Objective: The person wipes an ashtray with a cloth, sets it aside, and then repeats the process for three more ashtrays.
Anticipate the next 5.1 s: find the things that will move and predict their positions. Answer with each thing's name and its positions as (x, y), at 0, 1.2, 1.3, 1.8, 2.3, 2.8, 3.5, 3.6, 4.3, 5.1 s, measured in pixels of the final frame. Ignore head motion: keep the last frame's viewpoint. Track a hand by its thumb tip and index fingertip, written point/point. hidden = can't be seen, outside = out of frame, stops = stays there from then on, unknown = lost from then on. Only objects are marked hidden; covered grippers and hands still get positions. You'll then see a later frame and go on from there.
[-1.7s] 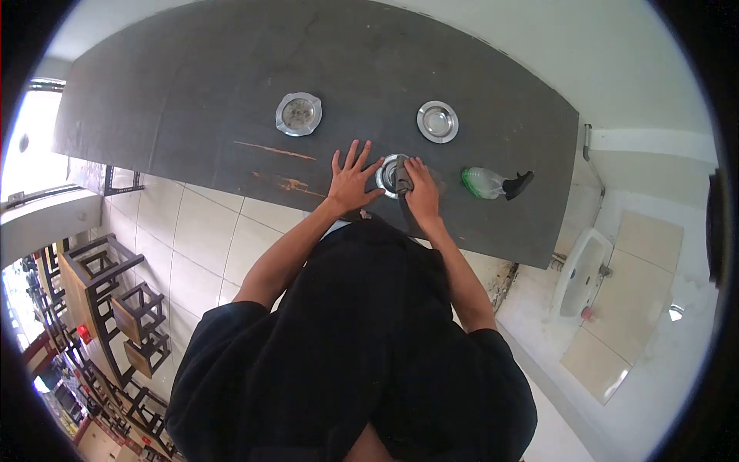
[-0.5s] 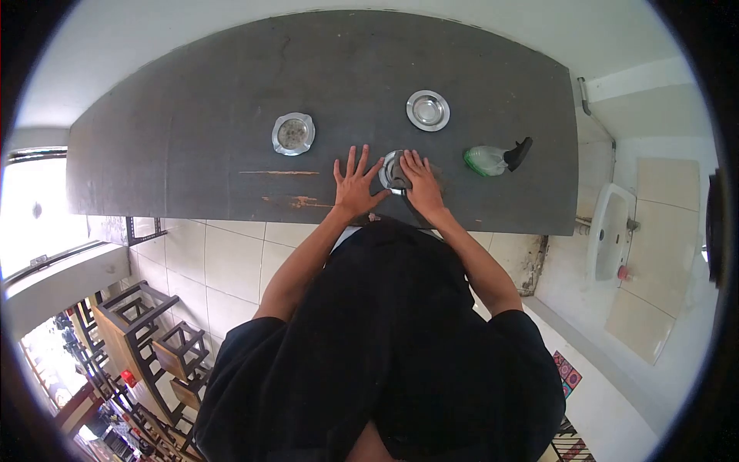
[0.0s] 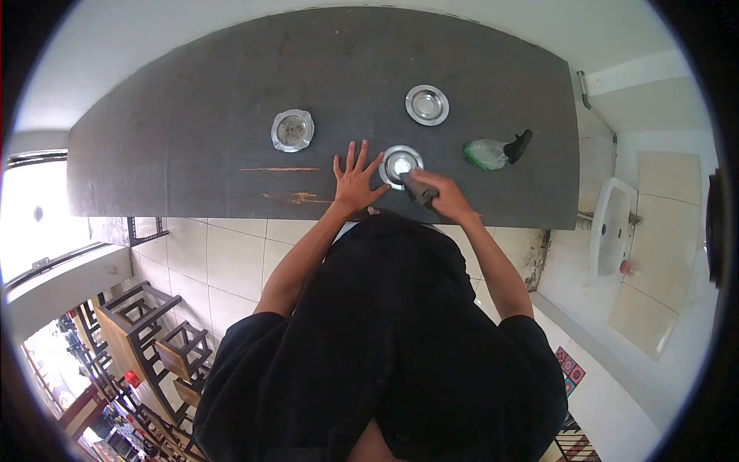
dark grey cloth: (418, 188) (415, 200) (429, 190) (423, 185) (400, 199) (451, 175) (434, 192) (436, 161) (439, 190) (443, 174)
left hand: (388, 187)/(382, 153) (388, 188)/(382, 153) (388, 187)/(383, 153) (390, 191)/(394, 162) (385, 201)/(394, 162) (394, 191)/(397, 157) stops
right hand: (432, 197)/(413, 175) (432, 206)/(408, 193) (442, 196)/(423, 174) (420, 203)/(396, 189) (405, 197)/(386, 182) (454, 171)/(452, 149) (433, 189)/(437, 174) (433, 177)/(438, 159) (448, 200)/(434, 170) (449, 184)/(446, 156)

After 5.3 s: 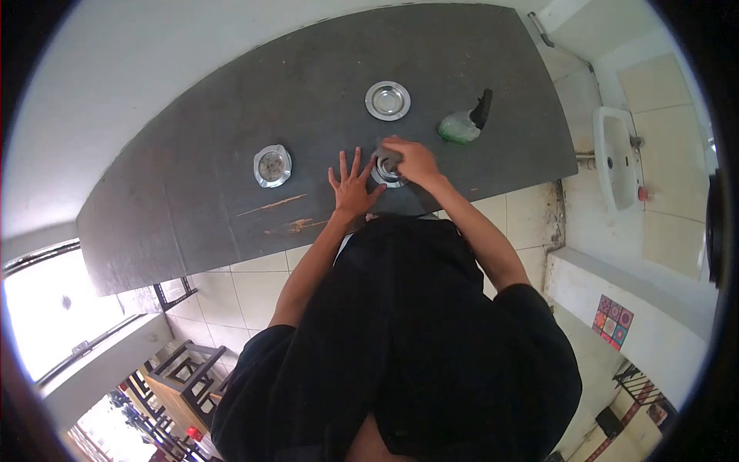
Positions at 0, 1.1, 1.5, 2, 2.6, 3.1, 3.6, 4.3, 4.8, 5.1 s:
dark grey cloth: (390, 156) (381, 167) (386, 173) (403, 189) (393, 157) (412, 183) (429, 182) (419, 182) (427, 174) (422, 173)
left hand: (384, 190)/(374, 157) (382, 191)/(367, 159) (379, 191)/(363, 153) (383, 189)/(371, 156) (386, 189)/(372, 155) (380, 190)/(373, 155) (378, 168)/(360, 152) (374, 169)/(370, 165) (368, 167)/(369, 161) (366, 176)/(367, 167)
right hand: (404, 160)/(390, 141) (389, 167)/(378, 154) (396, 172)/(375, 160) (414, 190)/(403, 169) (408, 161)/(389, 137) (424, 200)/(395, 195) (432, 162)/(426, 166) (426, 168)/(420, 170) (439, 158)/(421, 156) (433, 158)/(412, 152)

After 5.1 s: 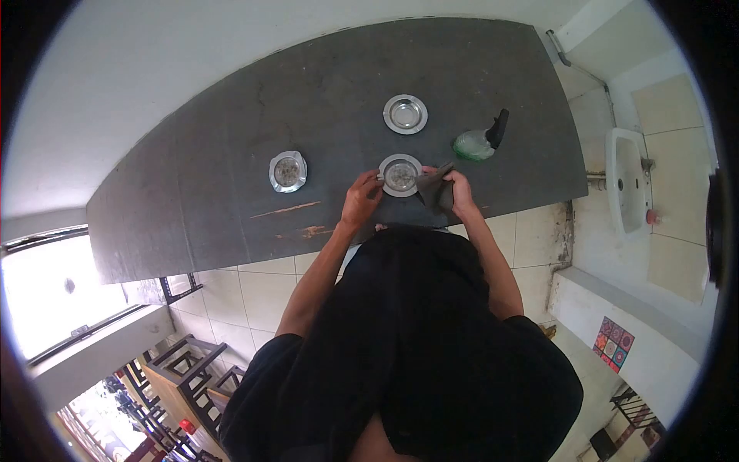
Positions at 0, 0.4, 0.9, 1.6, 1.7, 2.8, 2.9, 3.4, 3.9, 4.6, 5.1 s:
dark grey cloth: (435, 188) (437, 175) (404, 172) (408, 167) (401, 171) (431, 167) (426, 177) (422, 205) (440, 201) (414, 199) (312, 183)
round steel ashtray with stained bowl: (401, 176) (399, 179) (400, 179) (400, 180) (399, 180) (399, 179) (399, 178) (400, 178) (401, 178) (383, 174) (285, 172)
left hand: (380, 189)/(382, 180) (382, 195)/(379, 176) (399, 204)/(383, 166) (400, 205)/(377, 163) (400, 204)/(375, 163) (398, 204)/(379, 165) (399, 204)/(380, 165) (399, 205)/(380, 165) (390, 181)/(359, 164) (371, 187)/(354, 175) (261, 182)/(259, 180)
right hand: (446, 175)/(426, 168) (441, 161)/(442, 156) (410, 172)/(393, 158) (416, 170)/(403, 153) (408, 173)/(393, 158) (437, 170)/(421, 157) (432, 176)/(415, 164) (427, 208)/(414, 197) (444, 187)/(438, 182) (412, 189)/(412, 189) (310, 182)/(309, 178)

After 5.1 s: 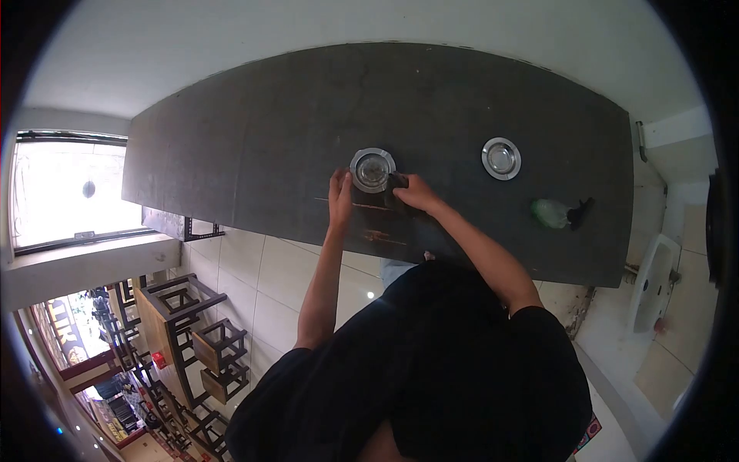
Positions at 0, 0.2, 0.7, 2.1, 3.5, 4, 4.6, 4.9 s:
dark grey cloth: (395, 192) (392, 189) (408, 190) (496, 238) (501, 222) (509, 224) (494, 239) (492, 230)
shiny round steel ashtray: (501, 158) (501, 158) (501, 158) (475, 208) (470, 219) (471, 223) (471, 224) (477, 228)
left hand: (346, 173)/(341, 168) (347, 168)/(339, 164) (351, 171)/(339, 165) (458, 202)/(455, 201) (466, 240)/(464, 197) (468, 240)/(461, 197) (462, 243)/(471, 208) (466, 247)/(468, 210)
right hand: (395, 191)/(392, 185) (391, 187)/(389, 178) (408, 190)/(409, 173) (500, 229)/(496, 217) (494, 233)/(485, 212) (515, 239)/(509, 214) (493, 255)/(478, 235) (498, 244)/(483, 222)

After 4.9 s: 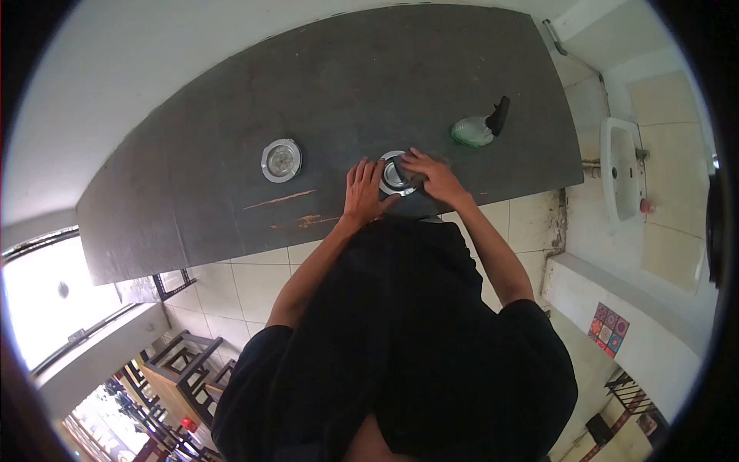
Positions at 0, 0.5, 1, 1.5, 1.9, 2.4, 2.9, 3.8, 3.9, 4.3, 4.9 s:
dark grey cloth: (416, 170) (423, 160) (436, 171) (427, 156) (427, 168) (424, 155) (424, 175) (416, 148) (425, 150) (432, 184) (412, 146)
shiny round steel ashtray: (400, 173) (400, 174) (397, 168) (394, 155) (392, 158) (393, 157) (395, 159) stops
left hand: (396, 196)/(382, 159) (393, 195)/(390, 163) (395, 191)/(386, 156) (395, 178)/(372, 142) (400, 179)/(374, 142) (383, 180)/(378, 149) (381, 180)/(380, 151) (389, 179)/(382, 149) (389, 180)/(382, 150) (388, 180)/(383, 149) (395, 181)/(386, 143)
right hand: (428, 181)/(402, 166) (422, 174)/(400, 159) (435, 188)/(412, 172) (425, 172)/(403, 159) (431, 179)/(408, 166) (427, 167)/(403, 159) (424, 189)/(400, 172) (416, 159)/(395, 147) (423, 164)/(403, 152) (435, 197)/(410, 182) (408, 154)/(391, 139)

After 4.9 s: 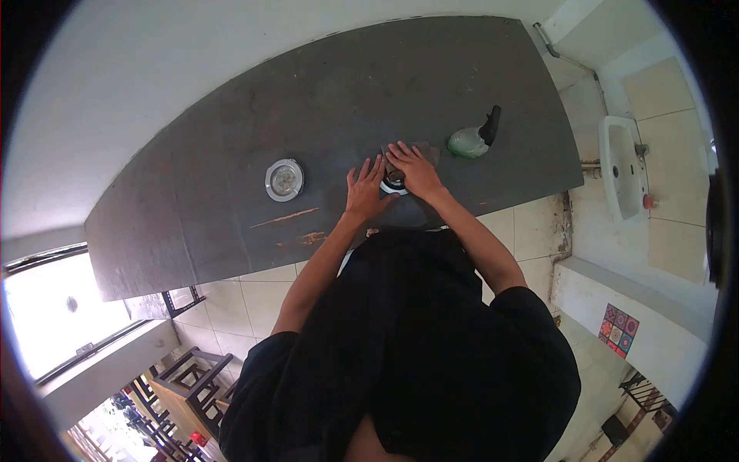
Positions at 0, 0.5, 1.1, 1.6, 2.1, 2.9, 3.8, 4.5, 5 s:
dark grey cloth: (410, 161) (430, 191) (410, 166) (412, 182) (436, 171) (440, 187) (419, 181) (413, 190) (422, 184)
left hand: (395, 196)/(384, 160) (394, 197)/(384, 161) (393, 197)/(379, 154) (388, 197)/(380, 156) (395, 198)/(380, 155) (398, 191)/(382, 158) (371, 162)/(375, 169) (370, 182)/(362, 173) (370, 192)/(359, 176)
right hand: (406, 169)/(388, 155) (433, 206)/(412, 190) (402, 179)/(389, 158) (412, 204)/(387, 190) (445, 182)/(426, 162) (450, 177)/(446, 171) (428, 170)/(423, 168) (420, 183)/(413, 176) (429, 171)/(430, 168)

